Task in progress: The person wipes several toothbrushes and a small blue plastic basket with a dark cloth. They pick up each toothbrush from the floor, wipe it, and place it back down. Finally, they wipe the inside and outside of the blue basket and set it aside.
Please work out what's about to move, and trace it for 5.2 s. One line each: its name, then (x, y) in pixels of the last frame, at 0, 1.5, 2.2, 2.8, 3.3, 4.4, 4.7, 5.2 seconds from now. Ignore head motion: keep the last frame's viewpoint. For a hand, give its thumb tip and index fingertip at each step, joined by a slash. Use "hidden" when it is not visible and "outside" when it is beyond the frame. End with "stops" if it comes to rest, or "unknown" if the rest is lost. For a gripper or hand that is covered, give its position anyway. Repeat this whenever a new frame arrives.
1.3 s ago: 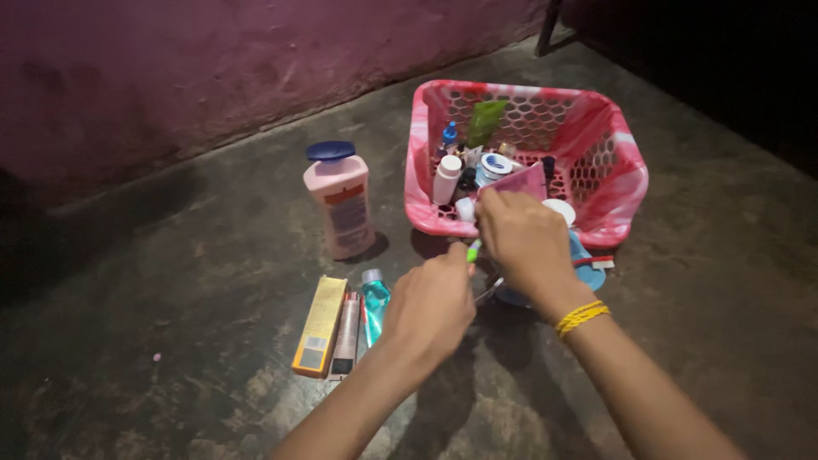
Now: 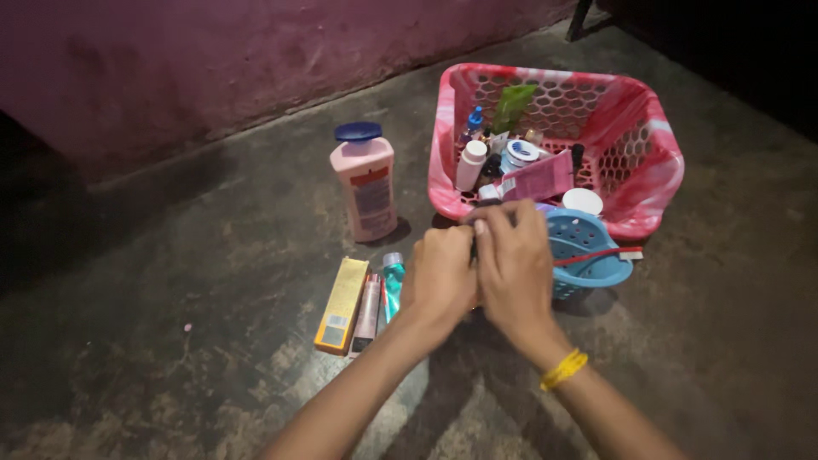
purple and green toothbrush: hidden (485, 240) (435, 226) (414, 226) (414, 234) (427, 170) (434, 208) (417, 212)
dark cloth: (477, 236) (477, 253) (444, 245) (435, 283) (501, 271) (441, 219) (460, 245) (459, 274)
left hand: (480, 249)/(470, 251) (477, 206)/(478, 213) (430, 167)/(439, 184) (414, 175)/(434, 198) (402, 176)/(417, 188) (424, 180)/(453, 178) (448, 212)/(443, 215) (421, 183)/(431, 186)
right hand: (490, 223)/(494, 217) (478, 239)/(477, 237) (436, 244)/(468, 254) (421, 277)/(438, 286) (514, 229)/(505, 237) (443, 244)/(452, 198) (471, 262)/(461, 256) (460, 251)/(456, 237)

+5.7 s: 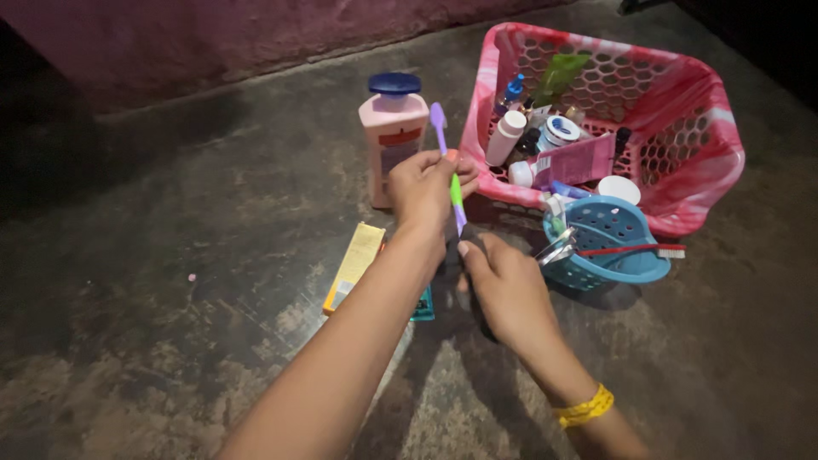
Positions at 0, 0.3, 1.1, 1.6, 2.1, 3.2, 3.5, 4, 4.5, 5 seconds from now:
purple and green toothbrush: (455, 189) (435, 233) (467, 281) (485, 325) stops
red toothbrush: (622, 249) (622, 249) (622, 249) (622, 249) (644, 244) (528, 192) (544, 221) (486, 198) (455, 214) (438, 234)
dark cloth: (470, 266) (546, 294) (692, 275) (714, 287) (706, 291) (534, 224) (537, 245) (513, 307) (489, 328) (504, 319)
left hand: (452, 152)/(461, 156) (436, 205)/(444, 202) (477, 285)/(471, 271) (499, 262)/(495, 243) (564, 240)/(563, 217) (524, 185)/(557, 183) (544, 206)/(529, 218) (478, 150)/(494, 162) (433, 155)/(452, 169) (421, 178)/(435, 189)
right hand: (466, 246)/(472, 264) (524, 239)/(523, 256) (717, 220)/(690, 232) (736, 233)/(729, 233) (701, 238)/(710, 243) (532, 241)/(539, 196) (540, 226)/(546, 220) (492, 233)/(472, 236) (483, 266)/(465, 287) (454, 267)/(437, 288)

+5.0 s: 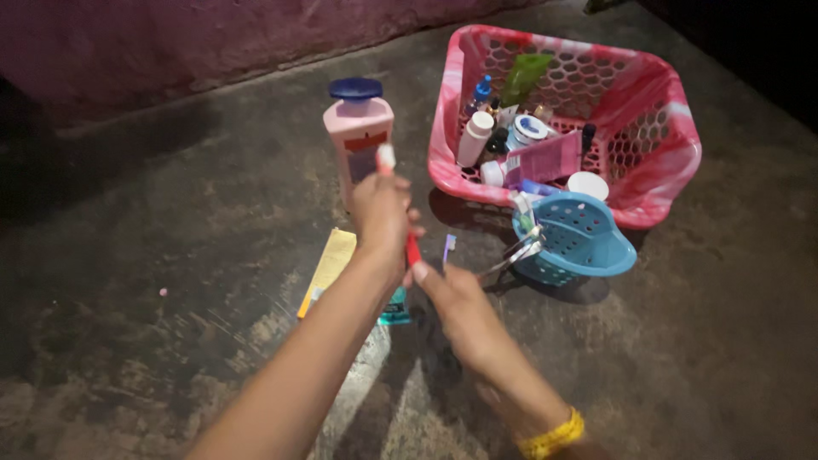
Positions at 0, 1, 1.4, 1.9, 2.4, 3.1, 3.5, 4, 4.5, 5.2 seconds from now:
red toothbrush: (406, 233) (398, 273) (423, 272) (443, 276) (423, 303) stops
white toothbrush: hidden hidden hidden hidden (582, 199) hidden hidden (518, 219) (482, 201) (512, 227)
dark cloth: (472, 312) (499, 297) (574, 284) (603, 244) (639, 196) (528, 191) (504, 150) (542, 193) (500, 223) (523, 188)
left hand: (390, 178)/(405, 188) (461, 265)/(454, 253) (454, 232)/(450, 246) (435, 248)/(427, 237) (510, 238)/(506, 189) (519, 254)/(539, 257) (497, 208)/(508, 223) (517, 239)/(509, 225) (484, 208)/(482, 207) (517, 236)/(492, 222)
right hand: (418, 264)/(405, 285) (480, 213)/(478, 244) (579, 225)/(561, 200) (535, 211)/(530, 192) (620, 166)/(641, 148) (544, 184)/(555, 149) (514, 147)/(526, 125) (561, 148)/(540, 164) (502, 201)/(486, 206) (518, 186)/(497, 188)

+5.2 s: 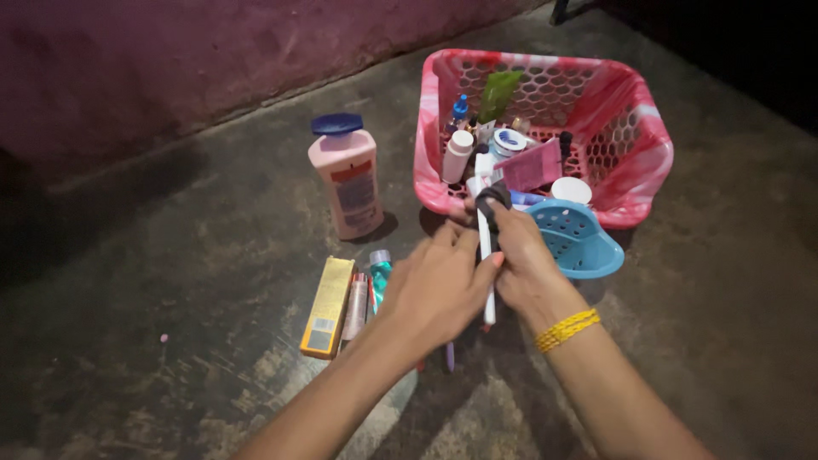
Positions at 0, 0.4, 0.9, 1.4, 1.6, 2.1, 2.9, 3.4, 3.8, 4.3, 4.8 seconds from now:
white toothbrush: (486, 243) (454, 253) (386, 222) (392, 228) (419, 220) (437, 202) (385, 194) (461, 255) (459, 237) (468, 236) (475, 246)
dark cloth: (493, 204) (447, 212) (420, 290) (441, 302) (497, 295) (436, 211) (416, 268) (459, 217) (447, 206) (466, 197) (487, 197)
left hand: (490, 251)/(466, 240) (447, 174)/(447, 194) (376, 147)/(390, 158) (375, 152)/(380, 155) (379, 182)/(390, 174) (437, 184)/(431, 190) (386, 173)/(402, 185) (452, 268)/(443, 260) (453, 248)/(446, 235) (462, 257)/(456, 236) (465, 267)/(459, 254)
right hand: (488, 202)/(469, 207) (441, 216)/(434, 226) (407, 257)/(394, 277) (421, 266)/(408, 285) (472, 249)/(464, 273) (439, 235)/(448, 202) (422, 286)/(432, 276) (476, 223)/(461, 193) (472, 208)/(465, 187) (482, 201)/(474, 188) (512, 194)/(512, 180)

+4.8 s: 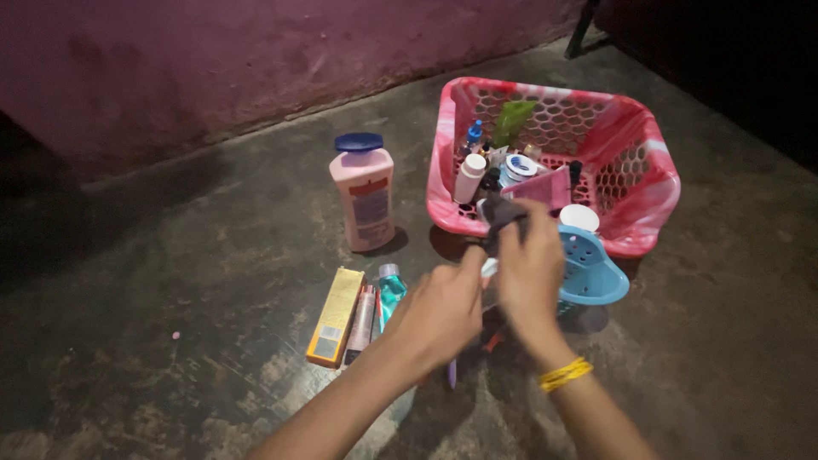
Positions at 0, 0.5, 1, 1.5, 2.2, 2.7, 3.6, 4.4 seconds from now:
white toothbrush: (489, 267) (481, 273) (505, 273) (455, 284) (458, 266) (364, 244) (451, 317) (437, 356)
mint green toothbrush: hidden hidden hidden hidden hidden hidden (536, 250) (509, 223)
dark cloth: (504, 220) (513, 248) (548, 251) (481, 253) (452, 258) (480, 353) (550, 271) (506, 265)
left hand: (479, 288)/(474, 275) (478, 281)/(463, 280) (496, 284)/(484, 282) (466, 273)/(467, 274) (457, 195)/(464, 207) (348, 190)/(364, 204) (461, 290)/(446, 277) (488, 225)/(497, 250)
right hand: (528, 218)/(529, 205) (525, 250)/(522, 236) (568, 227)/(554, 232) (476, 250)/(464, 254) (452, 234)/(443, 251) (475, 315)/(463, 324) (530, 252)/(547, 246) (523, 230)/(507, 211)

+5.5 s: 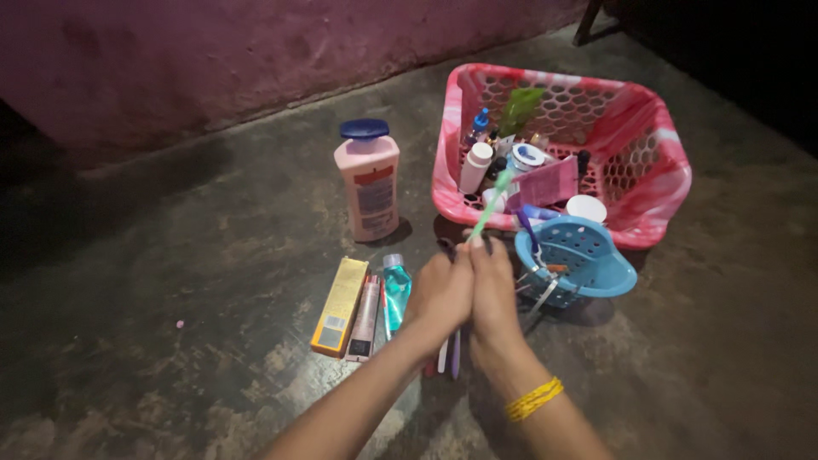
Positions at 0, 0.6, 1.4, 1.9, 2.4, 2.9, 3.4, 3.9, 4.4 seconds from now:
mint green toothbrush: (477, 233) (415, 232) (443, 236) (451, 223) (484, 241) (452, 232) (475, 239) (427, 247) (397, 227)
dark cloth: (458, 249) (437, 276) (448, 277) (448, 233) (463, 222) (433, 239) (469, 234) (425, 267) (410, 281)
left hand: (468, 247)/(461, 279) (412, 236)/(410, 260) (455, 267)/(444, 268) (436, 248)/(448, 260) (479, 258)/(473, 265) (438, 256)/(442, 268) (466, 248)/(458, 268) (437, 209)/(422, 220) (392, 185)/(397, 197)
right hand: (479, 243)/(468, 237) (452, 263)/(441, 242) (446, 292)/(450, 257) (461, 229)/(447, 232) (496, 196)/(476, 200) (446, 233)/(434, 229) (485, 215)/(462, 220) (430, 256)/(439, 236) (406, 265)/(422, 263)

